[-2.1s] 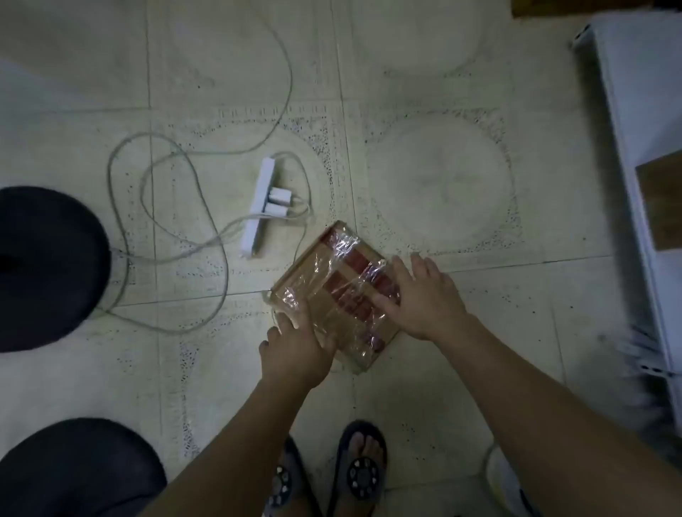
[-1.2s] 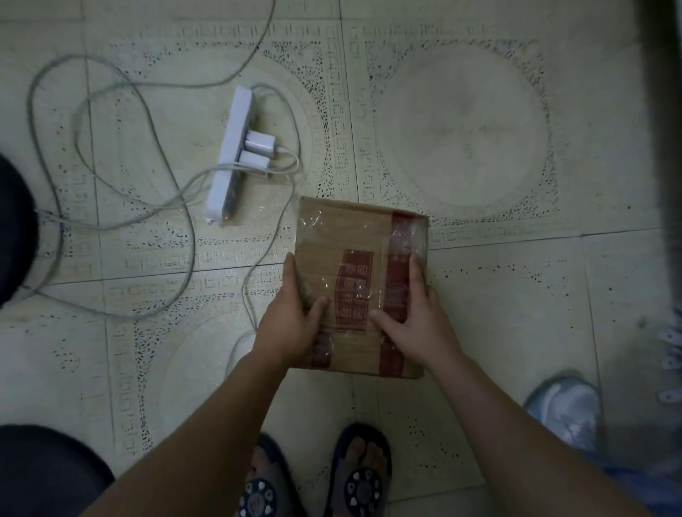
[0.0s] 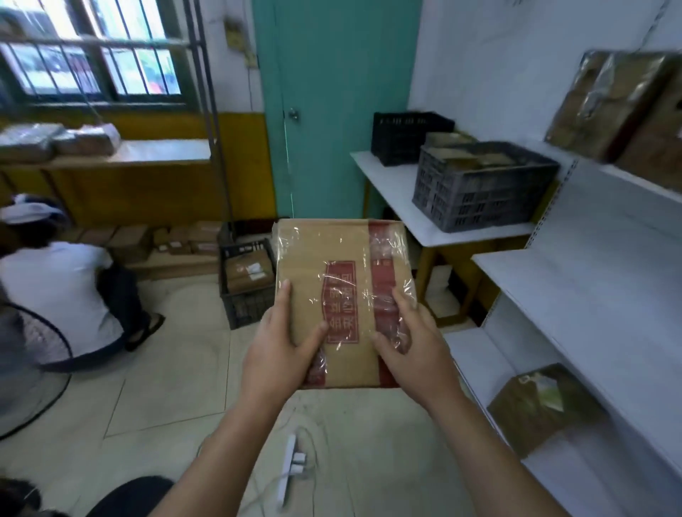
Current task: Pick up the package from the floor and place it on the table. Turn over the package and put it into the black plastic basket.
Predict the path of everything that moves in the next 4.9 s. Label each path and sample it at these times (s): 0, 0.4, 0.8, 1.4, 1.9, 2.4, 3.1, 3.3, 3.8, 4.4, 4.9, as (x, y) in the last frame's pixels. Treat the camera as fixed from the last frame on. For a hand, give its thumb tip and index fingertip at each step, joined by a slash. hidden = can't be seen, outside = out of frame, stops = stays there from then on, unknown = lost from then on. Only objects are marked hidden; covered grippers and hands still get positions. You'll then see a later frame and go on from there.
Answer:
taped cardboard package with red stripe: (343, 303) (367, 254) (399, 192) (362, 149) (360, 137) (365, 124) (383, 129) (390, 136) (401, 152) (406, 164) (408, 161)
left hand: (326, 325)/(283, 279) (351, 275)/(306, 228) (388, 205)/(350, 170) (353, 157)/(326, 132) (352, 143)/(333, 124) (357, 130)/(342, 113) (375, 133)/(374, 119) (383, 138)/(384, 126) (392, 152)/(399, 143) (396, 166)/(407, 161) (399, 162)/(409, 161)
right hand: (373, 333)/(397, 286) (394, 278)/(421, 238) (423, 209)/(441, 180) (376, 163)/(393, 142) (369, 149)/(385, 134) (372, 130)/(385, 124) (384, 138)/(401, 129) (390, 145)/(407, 138) (397, 156)/(414, 155) (400, 164)/(419, 166) (402, 161)/(416, 165)

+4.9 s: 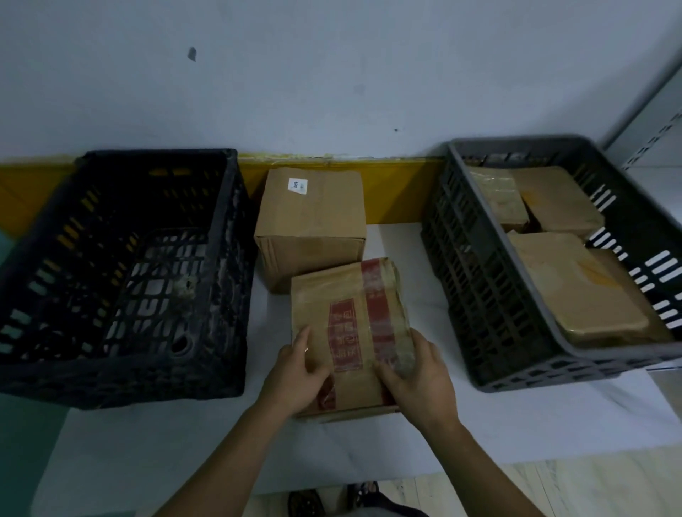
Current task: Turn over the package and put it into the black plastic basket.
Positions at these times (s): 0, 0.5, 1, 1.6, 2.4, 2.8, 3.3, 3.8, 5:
taped cardboard package with red stripe: (348, 337) (343, 329) (363, 332) (334, 327) (351, 340) (357, 342) (395, 304) (300, 208) (153, 232)
left hand: (334, 364)/(309, 324) (358, 332)/(344, 322) (339, 348)/(333, 347) (328, 335)/(313, 311) (302, 347)/(308, 334) (331, 375)/(314, 329) (351, 343)/(330, 298) (231, 254)/(195, 212) (150, 271)/(121, 238)
right hand: (379, 365)/(403, 333) (370, 362)/(364, 342) (378, 356)/(407, 321) (372, 353)/(365, 334) (374, 373)/(401, 344) (373, 377)/(406, 335) (425, 358)/(455, 303) (328, 289)/(374, 203) (171, 290)/(195, 239)

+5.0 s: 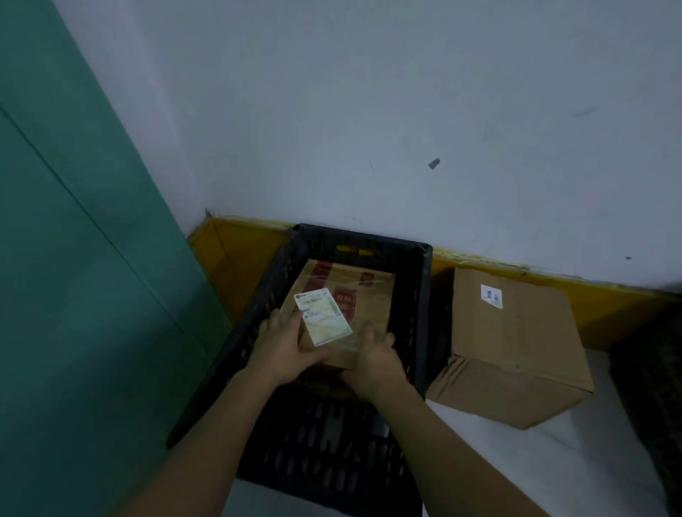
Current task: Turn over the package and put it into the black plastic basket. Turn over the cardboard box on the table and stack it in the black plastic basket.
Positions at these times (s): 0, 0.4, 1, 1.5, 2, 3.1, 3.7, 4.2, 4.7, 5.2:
plain cardboard box with white labels: (511, 346) (511, 346) (511, 346) (511, 346) (506, 347) (558, 397) (547, 400) (548, 409) (564, 411) (556, 412)
left hand: (331, 356)/(306, 311) (330, 363)/(295, 318) (356, 320)/(332, 285) (477, 333)/(446, 290) (491, 361)/(452, 323) (525, 394)/(490, 361) (502, 396)/(489, 360) (518, 419)/(481, 370) (536, 405)/(478, 382) (524, 404)/(496, 354)
right hand: (341, 378)/(369, 325) (336, 385)/(364, 337) (366, 334)/(391, 294) (515, 353)/(535, 319) (553, 388)/(573, 355) (610, 451)/(610, 397) (602, 441)/(615, 411) (596, 447)/(615, 412) (610, 442)/(592, 407) (605, 450)/(613, 418)

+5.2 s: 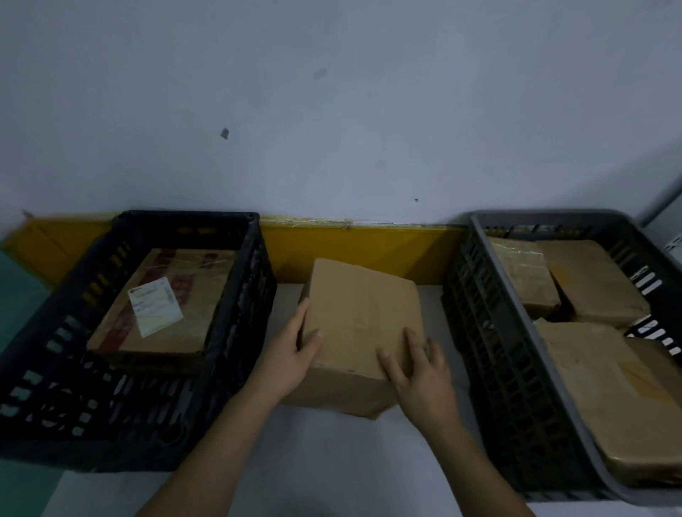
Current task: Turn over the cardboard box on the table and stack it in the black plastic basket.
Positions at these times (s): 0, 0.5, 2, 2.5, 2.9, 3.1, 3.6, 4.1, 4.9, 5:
plain cardboard box with white labels: (355, 335) (358, 336) (353, 332) (365, 330) (351, 256) (313, 225) (153, 228) (166, 246) (171, 249) (168, 243)
left hand: (321, 333)/(305, 297) (325, 345)/(306, 315) (312, 352)/(299, 318) (336, 357)/(312, 312) (332, 310)/(275, 247) (280, 279)/(211, 209) (41, 257)/(4, 201) (82, 266)/(51, 216) (103, 270)/(62, 212) (105, 263)/(68, 206)
right hand: (383, 354)/(408, 331) (398, 348)/(427, 331) (382, 360)/(397, 333) (394, 362)/(414, 328) (396, 300)/(424, 254) (348, 269)/(387, 212) (146, 271)/(176, 195) (162, 280)/(183, 221) (151, 274)/(176, 218) (145, 270)/(176, 216)

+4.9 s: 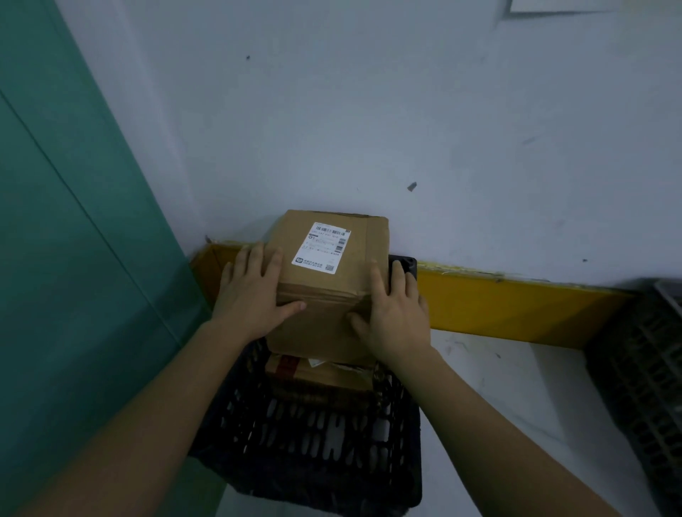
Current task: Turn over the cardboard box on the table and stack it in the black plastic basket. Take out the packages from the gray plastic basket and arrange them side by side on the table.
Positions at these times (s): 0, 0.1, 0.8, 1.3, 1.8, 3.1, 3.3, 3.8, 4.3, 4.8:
left hand: (309, 302)/(279, 247) (320, 298)/(289, 243) (588, 361)/(545, 292) outside outside outside outside outside outside (666, 403)/(633, 394)
right hand: (349, 311)/(377, 262) (351, 308)/(382, 261) (641, 420)/(662, 363) outside outside outside outside outside outside outside

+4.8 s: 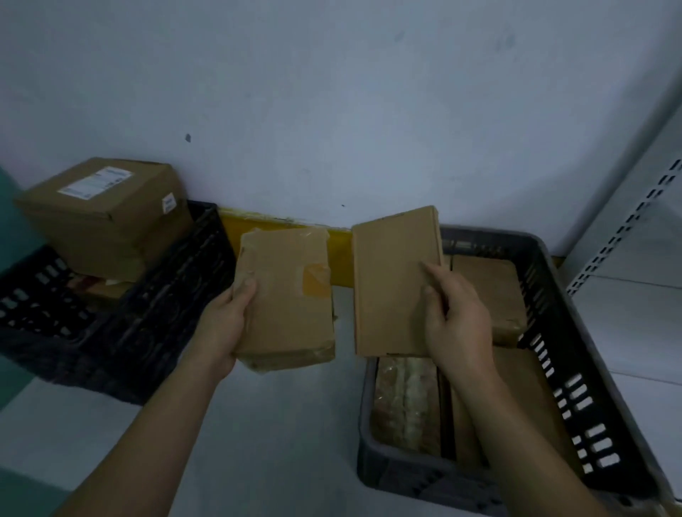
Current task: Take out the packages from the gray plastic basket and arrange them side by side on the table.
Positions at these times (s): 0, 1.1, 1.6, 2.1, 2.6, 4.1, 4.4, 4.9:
small parcel with orange tape patch: (285, 297) (230, 306) (250, 299) (245, 297) (246, 286) stops
flat brown cardboard parcel: (396, 284) (286, 303) (293, 301) (295, 303) (296, 303) (290, 300) stops
left hand: (254, 281)/(261, 283) (208, 290)/(213, 300) (232, 285)/(231, 295) (265, 310)/(253, 287) (267, 297)/(255, 273) (382, 291)/(369, 255) (427, 325)/(414, 283) (428, 337)/(421, 298)
right hand: (435, 292)/(432, 266) (310, 321)/(317, 297) (305, 319)/(316, 298) (286, 328)/(311, 302) (271, 334)/(308, 306) (428, 327)/(466, 302) (474, 394)/(524, 369) (452, 402)/(512, 373)

